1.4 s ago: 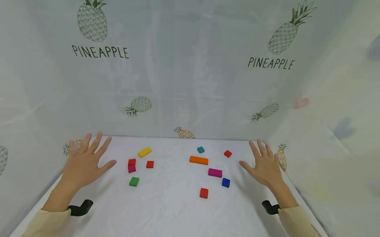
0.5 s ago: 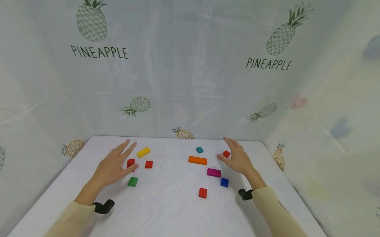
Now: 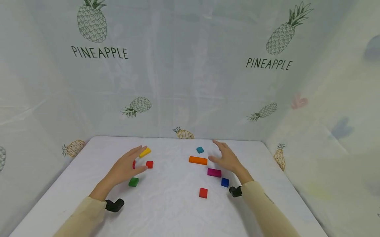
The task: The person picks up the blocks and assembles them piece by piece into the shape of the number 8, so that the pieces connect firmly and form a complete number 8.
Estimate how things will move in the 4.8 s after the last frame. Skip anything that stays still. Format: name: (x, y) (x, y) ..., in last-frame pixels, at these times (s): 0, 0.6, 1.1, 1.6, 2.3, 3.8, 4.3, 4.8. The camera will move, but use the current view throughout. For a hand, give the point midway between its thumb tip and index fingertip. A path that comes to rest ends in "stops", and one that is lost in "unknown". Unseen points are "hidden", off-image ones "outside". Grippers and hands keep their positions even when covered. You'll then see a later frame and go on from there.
long orange block: (198, 160) (198, 160) (198, 160) (198, 159) (198, 160) (195, 162) (188, 165) (183, 170)
left hand: (145, 159) (150, 163) (150, 165) stops
right hand: (212, 151) (206, 155) (204, 159) (202, 163) (201, 163) (198, 164) (192, 167) (186, 172)

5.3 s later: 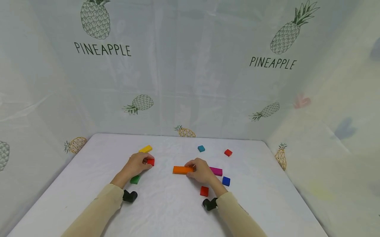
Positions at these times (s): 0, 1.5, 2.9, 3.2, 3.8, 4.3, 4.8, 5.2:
small red block: (151, 162) (151, 162) (156, 162) (160, 162) (167, 163) (169, 163) stops
left hand: (151, 165) (152, 164) (157, 165) (161, 165) (168, 166) (170, 166) stops

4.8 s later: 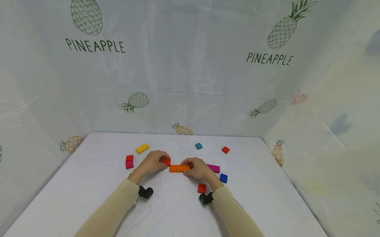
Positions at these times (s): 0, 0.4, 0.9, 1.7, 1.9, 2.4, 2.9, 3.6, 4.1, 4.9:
left hand: (168, 165) (168, 165) (168, 165) (169, 165) (169, 165) (169, 165) (164, 162) (144, 170) (135, 178) (132, 182)

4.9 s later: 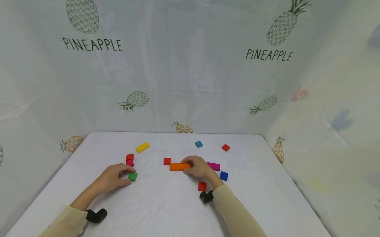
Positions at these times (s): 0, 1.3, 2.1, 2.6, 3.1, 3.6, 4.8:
small green block: (132, 176) (153, 174) (165, 173) stops
left hand: (132, 181) (153, 177) (166, 177) stops

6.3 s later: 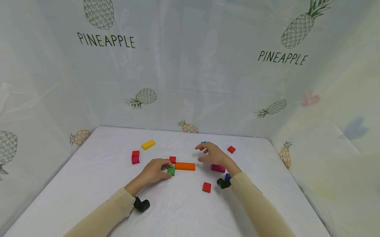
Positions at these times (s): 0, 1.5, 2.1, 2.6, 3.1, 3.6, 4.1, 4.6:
small teal block: (204, 143) (204, 145) (205, 147) (204, 151) (201, 156) (200, 159) stops
right hand: (197, 156) (204, 147) (205, 149) (203, 154) (201, 158) (200, 162) stops

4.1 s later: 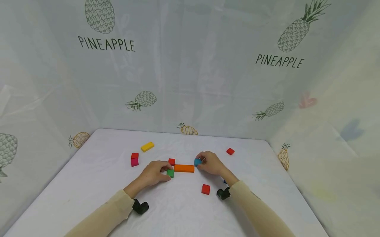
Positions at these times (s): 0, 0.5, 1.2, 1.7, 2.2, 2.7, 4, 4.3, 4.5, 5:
right hand: (197, 165) (197, 165) (196, 166) (196, 166) (196, 166) (196, 166) (204, 164) (207, 171) (208, 177) (208, 189)

